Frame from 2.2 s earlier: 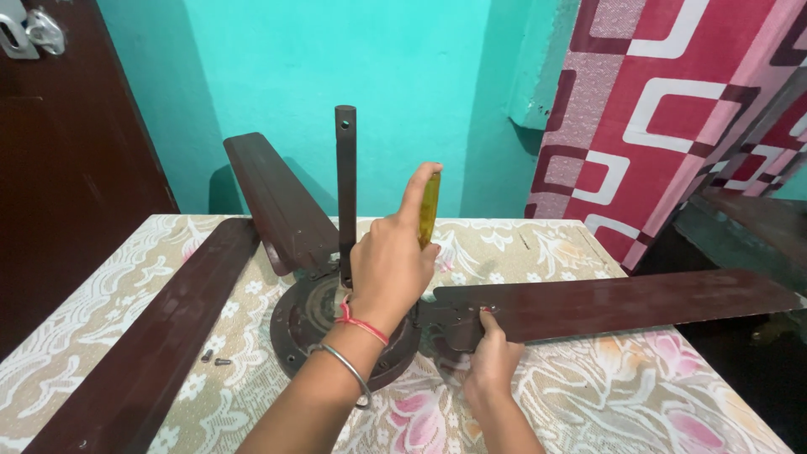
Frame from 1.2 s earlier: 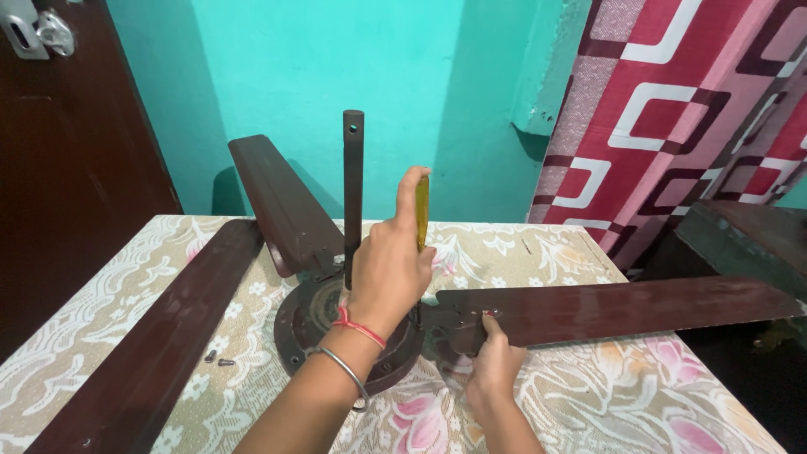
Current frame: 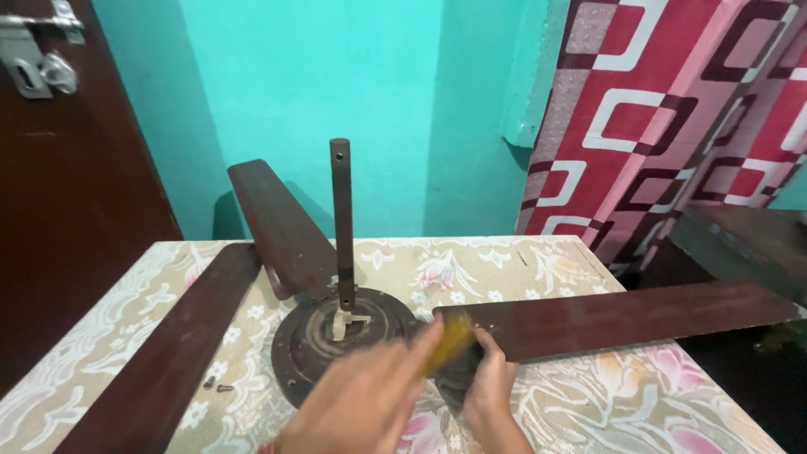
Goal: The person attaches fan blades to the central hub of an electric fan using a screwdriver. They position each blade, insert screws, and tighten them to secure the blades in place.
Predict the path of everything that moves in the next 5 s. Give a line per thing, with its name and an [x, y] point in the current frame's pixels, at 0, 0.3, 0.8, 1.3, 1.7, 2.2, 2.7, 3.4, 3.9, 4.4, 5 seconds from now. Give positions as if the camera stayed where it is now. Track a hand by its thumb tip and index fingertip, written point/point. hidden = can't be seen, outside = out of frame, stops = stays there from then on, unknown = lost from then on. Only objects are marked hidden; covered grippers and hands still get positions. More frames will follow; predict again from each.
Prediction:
yellow-handled screwdriver: [435, 358] [414, 450] [400, 452] stops
left hand: [418, 389]/[427, 321] outside/[400, 439] [358, 430]/[361, 376] [372, 423]/[368, 373] [390, 416]/[379, 367] [365, 356]/[310, 298] [373, 364]/[327, 296] [379, 374]/[327, 307] [388, 364]/[324, 313] [350, 385]/[311, 294] [377, 378]/[299, 314]
right hand: [480, 326]/[485, 321] [483, 329]/[485, 328] [481, 332]/[479, 324] [461, 333]/[463, 331] [442, 336]/[450, 323] [422, 341]/[420, 323] [423, 334]/[418, 318] [423, 350]/[418, 323] [427, 338]/[414, 323] [422, 349]/[421, 329] [426, 337]/[417, 326]

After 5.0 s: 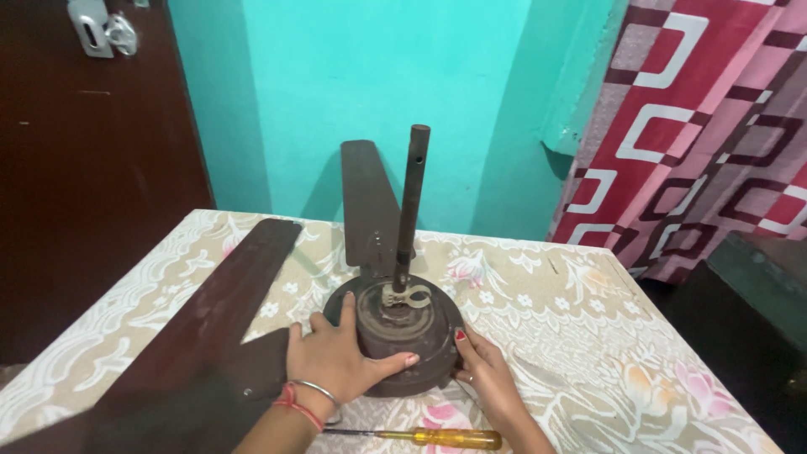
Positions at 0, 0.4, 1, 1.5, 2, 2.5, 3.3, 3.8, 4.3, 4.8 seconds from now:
brown fan blade: [208, 328] [208, 328] [118, 336] [118, 346] [117, 341] [61, 231] outside [670, 366] [605, 356] [583, 360]
left hand: [416, 366]/[341, 296] [409, 367]/[335, 295] [215, 363]/[171, 325] [206, 396]/[135, 339] [197, 351]/[139, 339] [94, 231]/[37, 250] [552, 259]/[514, 259] [504, 372]/[509, 331] [502, 384]/[503, 353] [500, 382]/[502, 352]
right hand: [459, 333]/[449, 322] [460, 337]/[454, 326] [378, 345]/[371, 334] [233, 361]/[251, 329] [236, 358]/[250, 323] [257, 291]/[230, 236] [523, 354]/[505, 309] [599, 372]/[564, 326] [584, 399]/[559, 342] [564, 405]/[552, 355]

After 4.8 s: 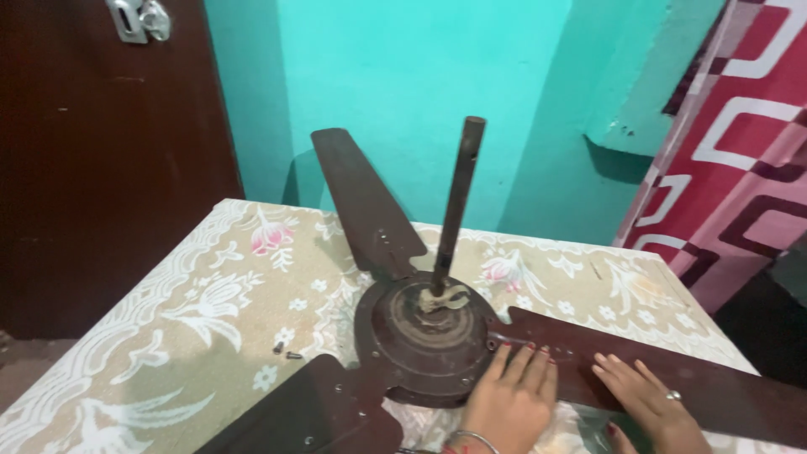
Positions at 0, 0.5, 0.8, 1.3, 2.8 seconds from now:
brown fan blade: [656, 385] [615, 373] [587, 357] [572, 363] [678, 394]
small dark screw: [294, 356] [294, 356] [289, 350] [280, 341] [503, 319]
left hand: [543, 395]/[545, 362] [569, 385]/[564, 367] [574, 384]/[567, 372] [565, 394]/[561, 377] [565, 432]/[541, 419]
right hand: [612, 423]/[601, 368] [378, 341]/[363, 322] [260, 368]/[248, 360] [278, 347]/[257, 347] [509, 328]/[504, 317]

